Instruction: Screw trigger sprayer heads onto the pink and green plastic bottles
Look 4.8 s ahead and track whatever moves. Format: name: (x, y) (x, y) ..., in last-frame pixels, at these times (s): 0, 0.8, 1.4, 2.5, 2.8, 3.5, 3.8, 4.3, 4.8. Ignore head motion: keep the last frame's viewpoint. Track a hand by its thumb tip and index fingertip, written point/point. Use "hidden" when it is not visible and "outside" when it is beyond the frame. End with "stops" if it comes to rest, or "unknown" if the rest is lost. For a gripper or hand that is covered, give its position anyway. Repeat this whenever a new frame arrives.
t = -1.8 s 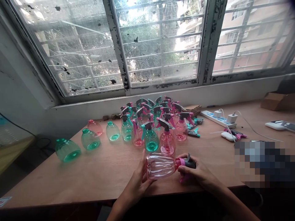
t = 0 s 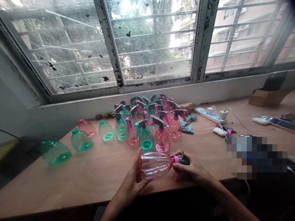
left hand: (153, 177)/(141, 146) (152, 176)/(141, 148) (154, 179)/(143, 149) (153, 180)/(141, 147) (152, 180)/(143, 149) (154, 182)/(142, 149) (154, 184)/(140, 148) stops

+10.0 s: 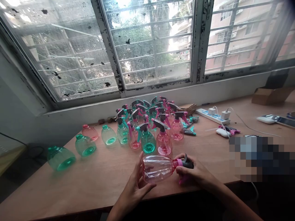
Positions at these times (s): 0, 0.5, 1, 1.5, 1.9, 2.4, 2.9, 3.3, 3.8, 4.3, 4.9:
left hand: (155, 183)/(141, 151) (156, 184)/(144, 152) (157, 188)/(145, 153) (157, 189)/(146, 154) (156, 185)/(144, 153) (157, 186)/(146, 153) (155, 179)/(148, 155) (155, 177)/(149, 158) (155, 179)/(144, 153) (155, 181)/(143, 154) (156, 184)/(146, 155)

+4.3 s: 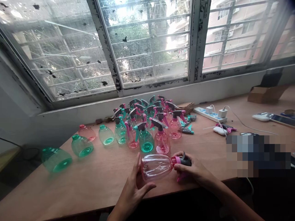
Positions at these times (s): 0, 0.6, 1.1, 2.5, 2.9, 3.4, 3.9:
left hand: (153, 180)/(141, 153) (154, 183)/(144, 154) (153, 181)/(142, 153) (153, 184)/(141, 153) stops

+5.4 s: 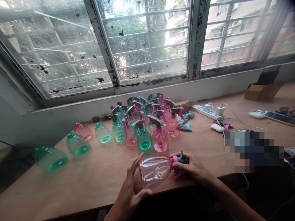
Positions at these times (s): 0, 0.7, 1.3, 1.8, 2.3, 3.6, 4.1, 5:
pink plastic bottle: (155, 171) (154, 167) (157, 170) (155, 192) (154, 191) (158, 185) (183, 154) (176, 141)
pink and grey trigger sprayer head: (182, 160) (184, 162) (185, 162) (194, 181) (195, 184) (193, 172) (207, 134) (182, 122)
green plastic bottle: (78, 145) (78, 145) (78, 145) (78, 145) (78, 145) (78, 145) (78, 145) (85, 151)
left hand: (152, 188)/(138, 156) (146, 181)/(138, 155) (150, 189)/(143, 162) outside/(116, 171) (129, 215)/(138, 170) (153, 210)/(139, 169) (141, 173)/(128, 152) (91, 139)/(85, 134)
right hand: (172, 164)/(171, 163) (173, 168)/(170, 163) (174, 159)/(176, 173) (182, 178)/(179, 194) (180, 190)/(177, 194) (181, 173)/(178, 170) (195, 132)/(196, 131) (189, 122)/(189, 121)

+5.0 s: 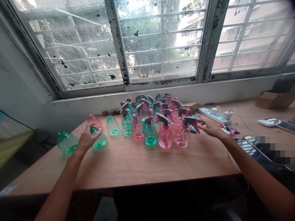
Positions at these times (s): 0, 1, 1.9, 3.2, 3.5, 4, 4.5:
green plastic bottle: (98, 139) (150, 158) (155, 159) (160, 159) stops
teal and grey trigger sprayer head: hidden (218, 149) (184, 161) (187, 159) stops
left hand: (104, 129)/(99, 124) (155, 166)/(148, 145) (157, 170)/(142, 143) (156, 177)/(146, 145) (155, 173)/(145, 144) (155, 174)/(146, 145) (155, 176)/(146, 145)
right hand: (195, 123)/(194, 121) (218, 151)/(222, 143) (175, 166)/(172, 155) (177, 162)/(177, 157) stops

